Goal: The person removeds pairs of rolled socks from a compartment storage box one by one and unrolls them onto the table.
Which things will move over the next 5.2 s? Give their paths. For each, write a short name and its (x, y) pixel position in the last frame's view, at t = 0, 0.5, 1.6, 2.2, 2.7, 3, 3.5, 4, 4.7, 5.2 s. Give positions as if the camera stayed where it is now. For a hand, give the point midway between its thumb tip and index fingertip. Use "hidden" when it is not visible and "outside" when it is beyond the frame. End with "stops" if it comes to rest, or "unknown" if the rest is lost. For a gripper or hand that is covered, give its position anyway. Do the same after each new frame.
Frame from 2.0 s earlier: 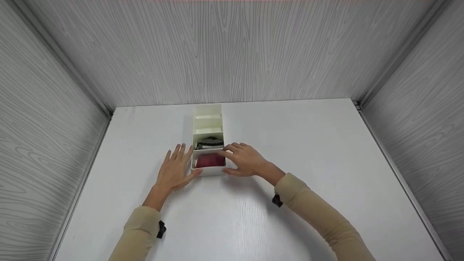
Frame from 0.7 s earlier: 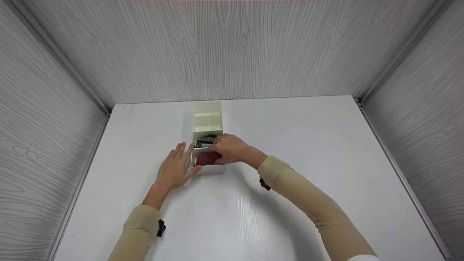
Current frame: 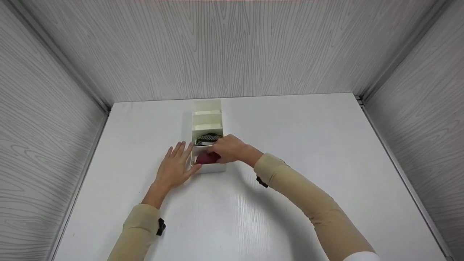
maroon sock with purple cuff and yellow toe: (207, 158) (208, 158) (208, 157) (208, 157) (207, 155) (207, 151) (223, 149) (243, 167) (246, 186) (249, 190)
left hand: (194, 151) (194, 150) (195, 150) (194, 151) (195, 151) (194, 151) (194, 150) (207, 155) (235, 182) (236, 186)
right hand: (211, 155) (215, 156) (215, 156) (214, 156) (213, 150) (215, 146) (229, 145) (248, 163) (250, 181) (249, 184)

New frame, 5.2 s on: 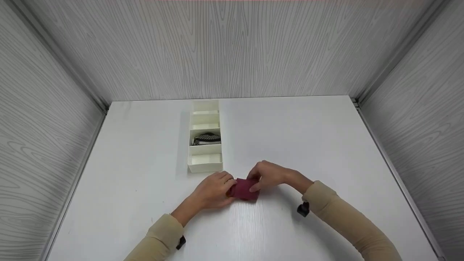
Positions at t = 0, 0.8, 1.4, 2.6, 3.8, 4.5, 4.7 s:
maroon sock with purple cuff and yellow toe: (245, 189) (245, 185) (246, 179) (247, 180) (247, 179) (248, 176) (248, 173)
left hand: (232, 186) (232, 181) (234, 177) (237, 173) (238, 177) (238, 171) (238, 168)
right hand: (246, 184) (246, 186) (248, 177) (251, 178) (249, 175) (253, 172) (253, 174)

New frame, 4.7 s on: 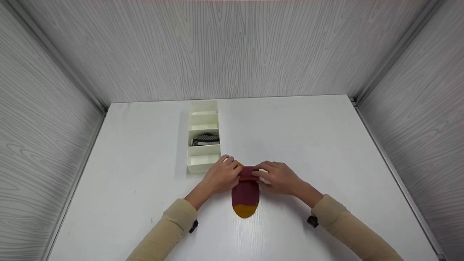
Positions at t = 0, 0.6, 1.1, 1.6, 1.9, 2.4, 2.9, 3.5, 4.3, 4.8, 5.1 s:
maroon sock with purple cuff and yellow toe: (246, 173) (245, 168) (245, 173) (247, 173) (246, 170) (246, 166) (245, 168) (246, 163) (244, 158) hidden hidden
left hand: (236, 168) (236, 170) (236, 174) (235, 169) (236, 165) (236, 166) (235, 166) (233, 157) (232, 159) (233, 150) (234, 148)
right hand: (252, 174) (249, 169) (246, 171) (249, 170) (249, 171) (248, 165) (246, 165) (247, 161) (246, 155) (245, 151) (246, 151)

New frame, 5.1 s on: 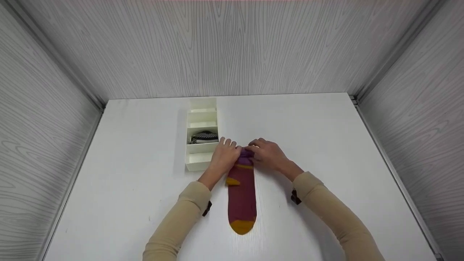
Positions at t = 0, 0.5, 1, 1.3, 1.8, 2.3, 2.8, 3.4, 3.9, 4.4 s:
maroon sock with purple cuff and yellow toe: (241, 191) (242, 189) (243, 185) (243, 185) (244, 183) (243, 184) (242, 180) stops
left hand: (233, 146) (235, 152) (238, 174) (236, 181) (236, 178) (236, 189) (240, 211) (237, 213) (235, 212) (241, 211)
right hand: (245, 149) (245, 142) (245, 137) (241, 145) (239, 144) (238, 141) (238, 139) (240, 136) (243, 135) (245, 130)

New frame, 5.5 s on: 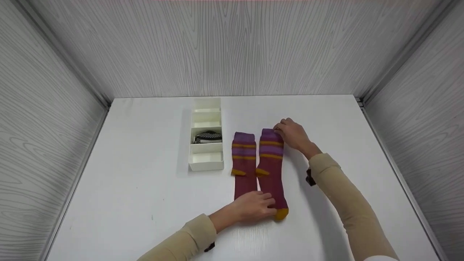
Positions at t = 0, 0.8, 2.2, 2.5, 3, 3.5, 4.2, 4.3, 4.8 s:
left hand: (270, 210) (272, 208) (231, 175) (214, 160) (203, 149) (198, 146) unknown
right hand: (272, 127) (268, 141) (247, 140) (237, 139) (222, 136) (214, 134) (211, 133) stops

